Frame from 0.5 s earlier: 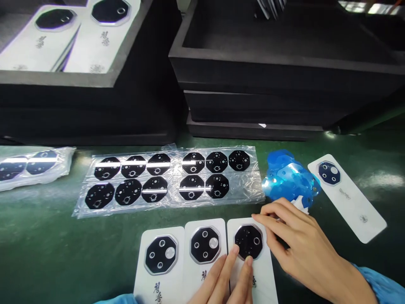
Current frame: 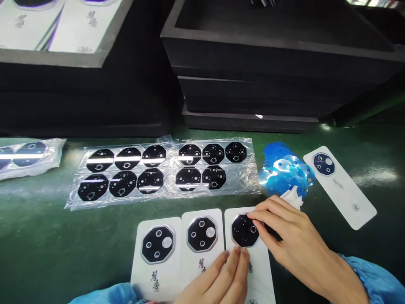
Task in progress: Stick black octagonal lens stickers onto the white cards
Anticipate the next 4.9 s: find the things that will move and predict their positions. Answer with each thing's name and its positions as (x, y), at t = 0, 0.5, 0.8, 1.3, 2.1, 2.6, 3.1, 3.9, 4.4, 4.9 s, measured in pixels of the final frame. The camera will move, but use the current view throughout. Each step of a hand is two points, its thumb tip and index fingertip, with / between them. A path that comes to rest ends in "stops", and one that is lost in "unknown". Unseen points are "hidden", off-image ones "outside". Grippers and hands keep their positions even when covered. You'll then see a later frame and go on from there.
black octagonal lens sticker: (245, 231) (245, 232) (245, 232) (264, 248) outside outside outside outside outside outside
white card with octagonal camera ring: (252, 265) (252, 265) (252, 265) (263, 285) outside outside outside outside outside outside
right hand: (259, 214)/(248, 225) (260, 214)/(245, 212) (261, 215)/(245, 215) (259, 220)/(263, 227) outside/(205, 288) (192, 303)/(209, 283) outside outside outside (218, 303)/outside

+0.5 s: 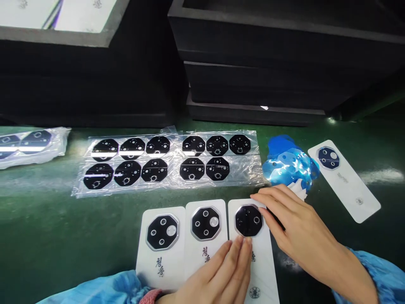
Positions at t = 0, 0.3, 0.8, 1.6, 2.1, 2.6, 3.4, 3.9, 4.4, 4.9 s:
black octagonal lens sticker: (249, 220) (249, 220) (269, 234) outside outside outside outside outside outside (212, 300)
white card with octagonal camera ring: (255, 256) (255, 256) (267, 272) outside outside outside outside stops
left hand: (238, 282)/(247, 258) (241, 289)/(250, 257) (230, 294)/(241, 280) unknown
right hand: (265, 203)/(249, 201) (265, 204)/(250, 204) (265, 206)/(268, 214) (198, 299)/(212, 270) (201, 279)/(215, 265) (224, 298)/outside (225, 292)/outside (224, 293)/outside (223, 285)/outside (226, 283)/outside

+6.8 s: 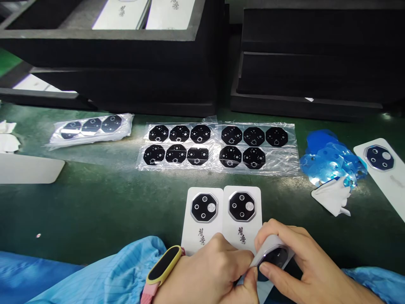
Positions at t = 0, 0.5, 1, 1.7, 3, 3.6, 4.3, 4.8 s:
black octagonal lens sticker: (273, 261) (273, 261) (274, 267) (277, 254) (282, 259) (280, 264) (280, 262) (284, 251)
white card with octagonal camera ring: (264, 286) (264, 285) (264, 289) (264, 282) (273, 277) (272, 278) (275, 292) (279, 285)
left hand: (254, 275)/(236, 287) (252, 276)/(238, 289) (252, 282)/(239, 303) (266, 260)/(243, 280) (283, 276)/(274, 284) (282, 283)/(254, 290) (291, 282)/outside (288, 266)/(249, 297)
right hand: (263, 257)/(263, 263) (265, 261)/(262, 263) (268, 261)/(260, 262) (274, 246)/(264, 235) (329, 282)/(286, 245) (319, 278)/(283, 270) (289, 239)/(297, 258) (291, 225)/(291, 241)

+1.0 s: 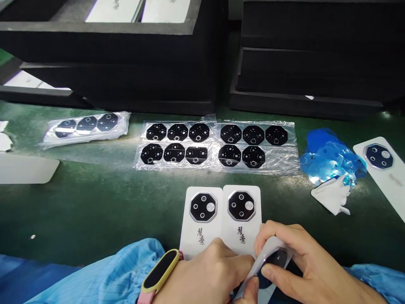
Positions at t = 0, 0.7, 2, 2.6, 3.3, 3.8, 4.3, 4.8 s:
black octagonal lens sticker: (273, 267) (277, 254) (282, 260) (281, 264) (280, 262) (284, 251) (291, 215) (291, 215)
white card with octagonal camera ring: (263, 289) (264, 282) (273, 277) (272, 278) (275, 292) (279, 285) (293, 255) (293, 255)
left hand: (252, 282)/outside (266, 260)/(243, 281) (284, 278)/(274, 285) (283, 285)/(254, 291) (292, 284)/outside (289, 267)/(249, 299) outside (188, 178)/(205, 174)
right hand: (268, 262)/(260, 263) (275, 246)/(264, 236) (331, 284)/(287, 246) (321, 280)/(284, 273) (290, 240)/(298, 258) (291, 225)/(291, 241) (280, 171)/(271, 160) (247, 164)/(250, 144)

